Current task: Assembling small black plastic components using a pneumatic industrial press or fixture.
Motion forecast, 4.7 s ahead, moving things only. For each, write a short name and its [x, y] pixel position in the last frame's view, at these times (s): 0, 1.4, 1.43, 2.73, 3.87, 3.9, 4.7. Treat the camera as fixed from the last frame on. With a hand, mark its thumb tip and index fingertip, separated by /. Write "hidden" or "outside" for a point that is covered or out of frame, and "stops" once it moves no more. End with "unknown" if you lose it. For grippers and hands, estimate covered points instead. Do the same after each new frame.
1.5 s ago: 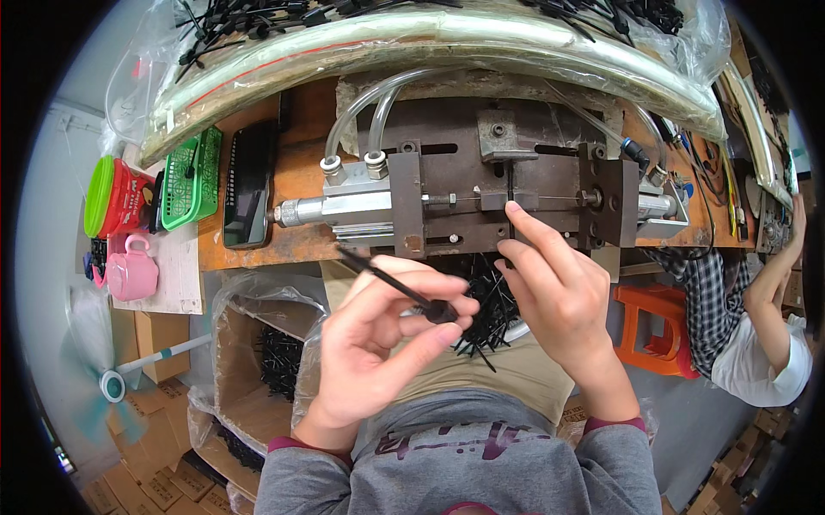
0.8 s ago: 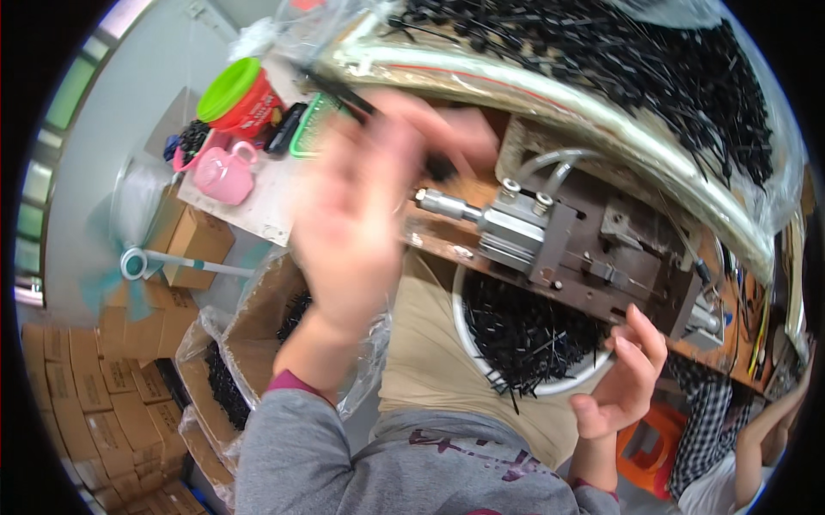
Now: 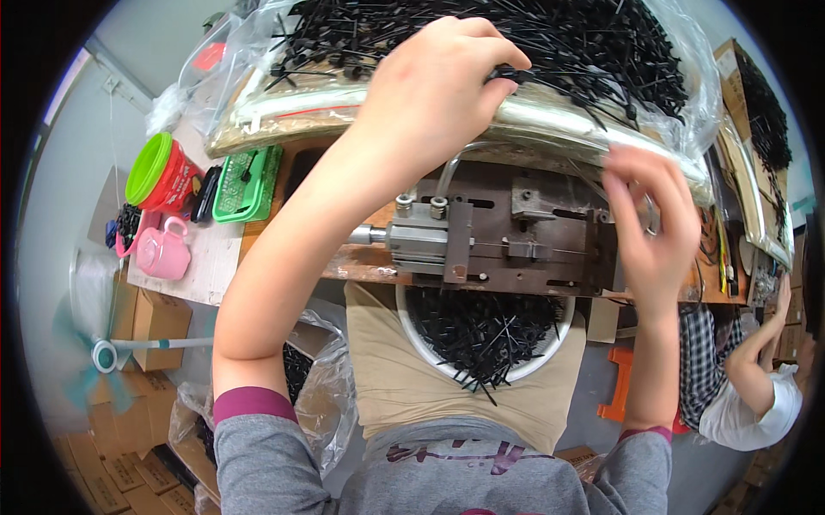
black plastic stem with cap: [511, 75] hidden hidden [507, 264] hidden hidden hidden
left hand: [506, 77]/[520, 65] [571, 58]/[566, 46] [565, 54]/[561, 43] [498, 335]/[509, 307] [351, 262]/[337, 252] [353, 259]/[337, 248] [470, 344]/[475, 315]
right hand: [611, 179]/[612, 165] [614, 148]/[640, 123] [610, 158]/[634, 132] [549, 304]/[563, 264] [552, 313]/[567, 290] [545, 315]/[557, 295] [551, 264]/[561, 225]

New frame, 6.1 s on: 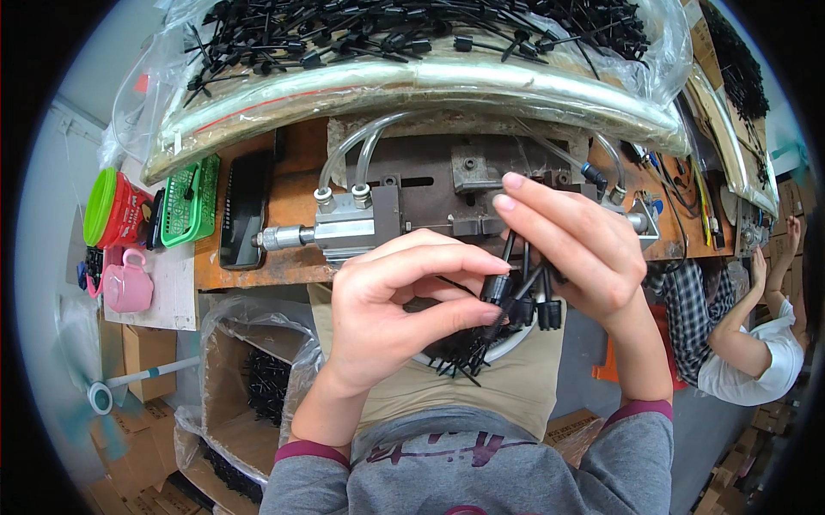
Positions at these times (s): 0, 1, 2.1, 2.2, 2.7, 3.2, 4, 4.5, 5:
black plastic stem with cap: [503, 264] [480, 241] [480, 241] [480, 241] hidden hidden hidden hidden hidden
black plastic stem with cap: [525, 283] [535, 301] [535, 303] [525, 302] [480, 227] [481, 238] hidden hidden hidden
black plastic stem with cap: [518, 299] [520, 318] hidden hidden [618, 277] [512, 331] [481, 230] [480, 233] hidden
black plastic stem with cap: [548, 286] [550, 310] [564, 298] [553, 299] [601, 276] [607, 275] [616, 273] [572, 250] [480, 235]
left hand: [481, 314]/[491, 259] [517, 358]/[525, 292] [516, 341]/[520, 282] [519, 355]/[519, 292] [473, 295]/[485, 269] [531, 350]/[530, 291] [474, 299]/[484, 275] [516, 305]/[528, 268] [482, 312]/[484, 287]
right hand: [532, 238]/[516, 194] [532, 272]/[534, 232] [556, 277]/[543, 227] [540, 269]/[531, 225] [569, 250]/[565, 232] [513, 297]/[515, 250] [611, 286]/[577, 306] [572, 261]/[550, 235] [517, 46]/[528, 11]

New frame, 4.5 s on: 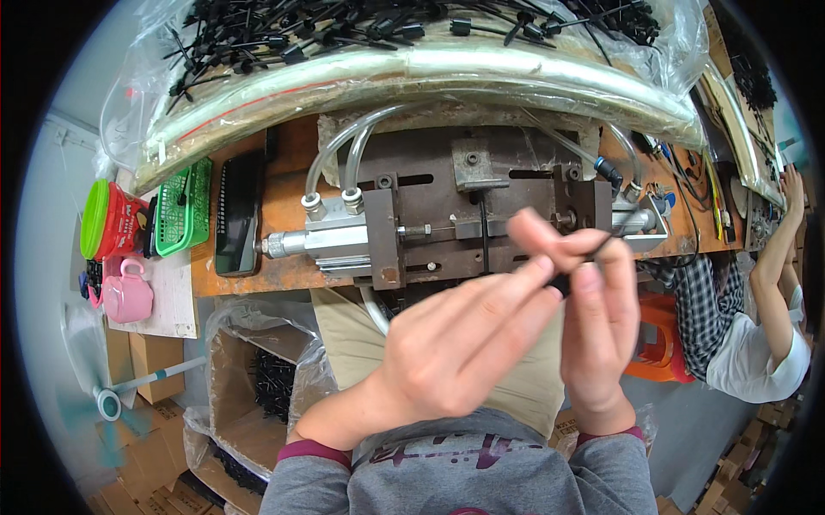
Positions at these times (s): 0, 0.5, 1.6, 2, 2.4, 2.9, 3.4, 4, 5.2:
black plastic stem with cap: [586, 257] [486, 237] hidden hidden hidden hidden hidden hidden hidden
black plastic stem with cap: hidden hidden [527, 222] [487, 238] [485, 228] hidden hidden hidden hidden
black plastic stem with cap: hidden hidden [544, 219] [621, 245] [583, 299] [488, 249] [486, 231] hidden hidden
black plastic stem with cap: hidden hidden [574, 281] [611, 275] [602, 242] [608, 213] [575, 296] [531, 328] [530, 335]
left hand: [525, 314]/[538, 278] [488, 318]/[490, 292] [509, 300]/[521, 268] [487, 311]/[491, 284] [488, 303]/[490, 273] [486, 321]/[492, 293] [488, 306]/[496, 274] [507, 396]/[515, 361] [494, 404]/[506, 374]
right hand: [586, 270]/[562, 240] [521, 30]/outside [520, 268]/[507, 254] [579, 268]/[579, 244] [587, 264]/[592, 235] [610, 236]/[609, 202] [582, 288]/[595, 283] [567, 267]/[535, 265] [564, 281]/[541, 282]

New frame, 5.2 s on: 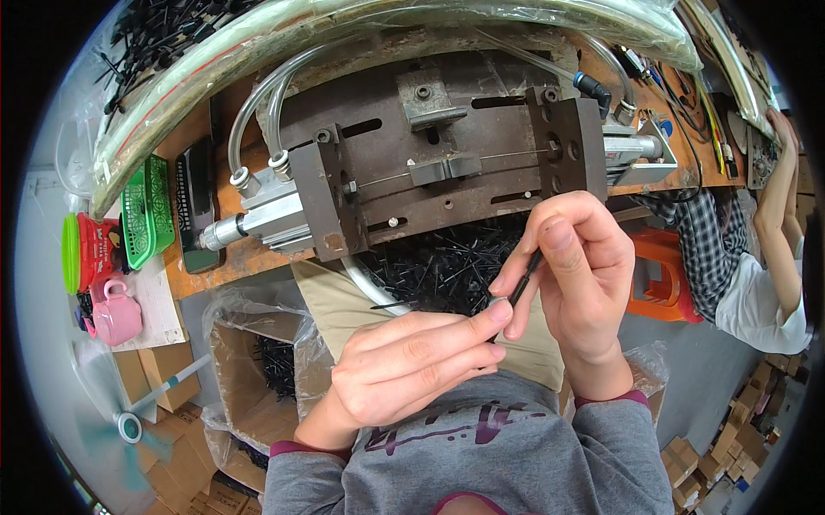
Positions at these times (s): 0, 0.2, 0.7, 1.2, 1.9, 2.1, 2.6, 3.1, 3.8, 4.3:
black plastic stem with cap: [516, 294] [513, 296] [503, 284] [428, 183] [453, 169] [454, 167] hidden hidden hidden hidden
black plastic stem with cap: hidden hidden hidden hidden hidden hidden [409, 237] [451, 167] hidden hidden
black plastic stem with cap: hidden hidden hidden hidden hidden hidden [527, 68] [607, 153] [451, 180] [450, 171]
left hand: [485, 374]/[492, 341] [484, 374]/[488, 340] [480, 351]/[492, 320] [449, 286]/[445, 249] [464, 249]/[463, 227] [470, 255]/[472, 209] [438, 327]/[411, 254] [468, 245]/[466, 216] [228, 6]/outside [246, 9]/outside
right hand: [550, 224]/[522, 228] [545, 230]/[513, 232] [514, 241]/[507, 232] outside outside unknown

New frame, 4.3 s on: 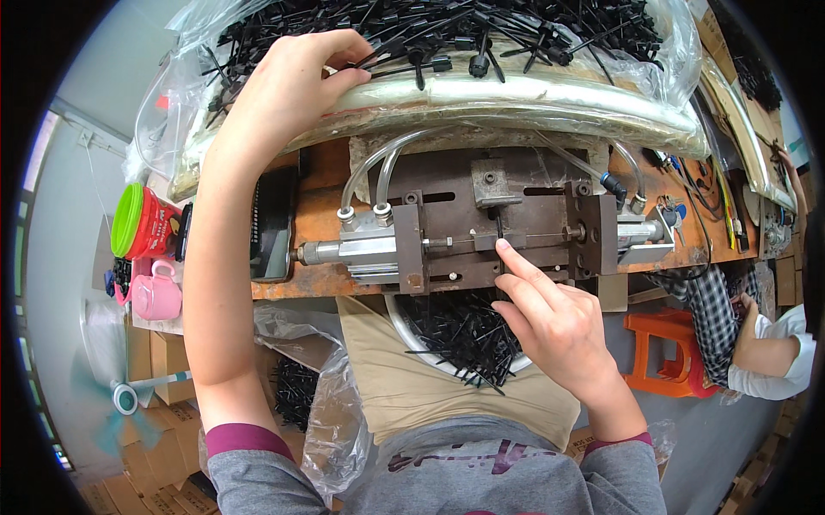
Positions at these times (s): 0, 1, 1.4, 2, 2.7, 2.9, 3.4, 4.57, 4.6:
black plastic stem with cap: hidden hidden [546, 294] [501, 241] hidden hidden hidden hidden hidden
black plastic stem with cap: [367, 62] [551, 221] [461, 265] [436, 276] [513, 254] [509, 249] [507, 236] hidden hidden
left hand: [362, 71]/[365, 50] [516, 262]/[524, 211] [471, 302]/[489, 284] [460, 341]/[434, 288] [513, 330]/[514, 300] [504, 317]/[507, 295] [504, 304]/[504, 283] [398, 42]/[384, 33] [392, 41]/[379, 31]
right hand: [506, 306]/[512, 290] [511, 314]/[534, 297] [523, 350]/[549, 325] [517, 306]/[521, 295] unknown

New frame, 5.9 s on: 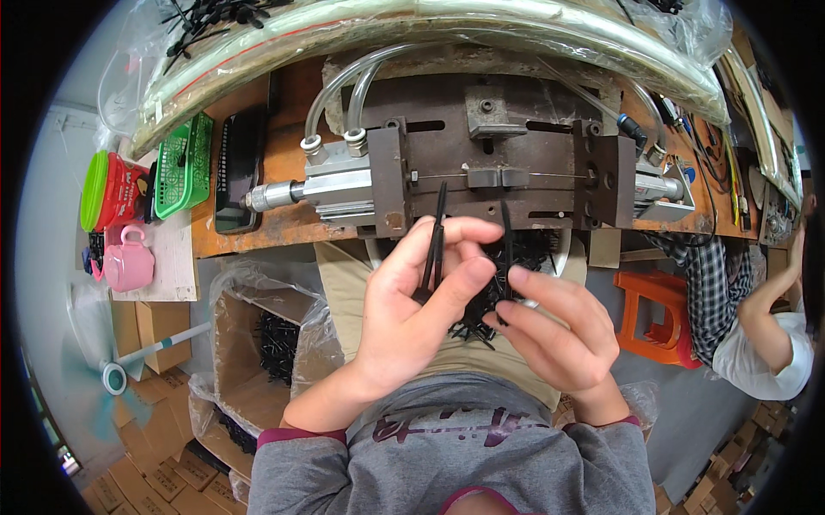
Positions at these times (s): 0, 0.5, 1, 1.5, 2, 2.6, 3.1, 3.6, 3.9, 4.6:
black plastic stem with cap: [507, 255] [504, 296] [521, 290] [537, 309] [529, 312] [523, 297] [498, 191] [498, 184] [496, 192] hidden
black plastic stem with cap: [438, 260] [455, 288] [467, 352] [475, 401] [477, 400] [484, 380] [498, 322] [510, 262] [481, 267] [498, 180]
black plastic stem with cap: [433, 245] [450, 293] [439, 367] [455, 405] [455, 405] [461, 386] [484, 329] [505, 271] [460, 254] [423, 252]
left hand: [482, 260]/[488, 237] [505, 308]/[510, 292] [498, 363]/[504, 323] [496, 388]/[507, 358] [489, 384]/[500, 356] [485, 362]/[497, 334] [488, 268]/[496, 240] [509, 262]/[511, 231] [495, 259]/[535, 289] [457, 314]/[448, 198]
right hand: [507, 323]/[510, 298] [521, 340]/[540, 289] [547, 250]/[533, 234] [579, 244]/[548, 249] [565, 261]/[541, 261] [526, 269]/[529, 249] [538, 248]/[560, 205] [568, 304]/[585, 277] [516, 340]/[506, 305] [506, 255]/[506, 231]

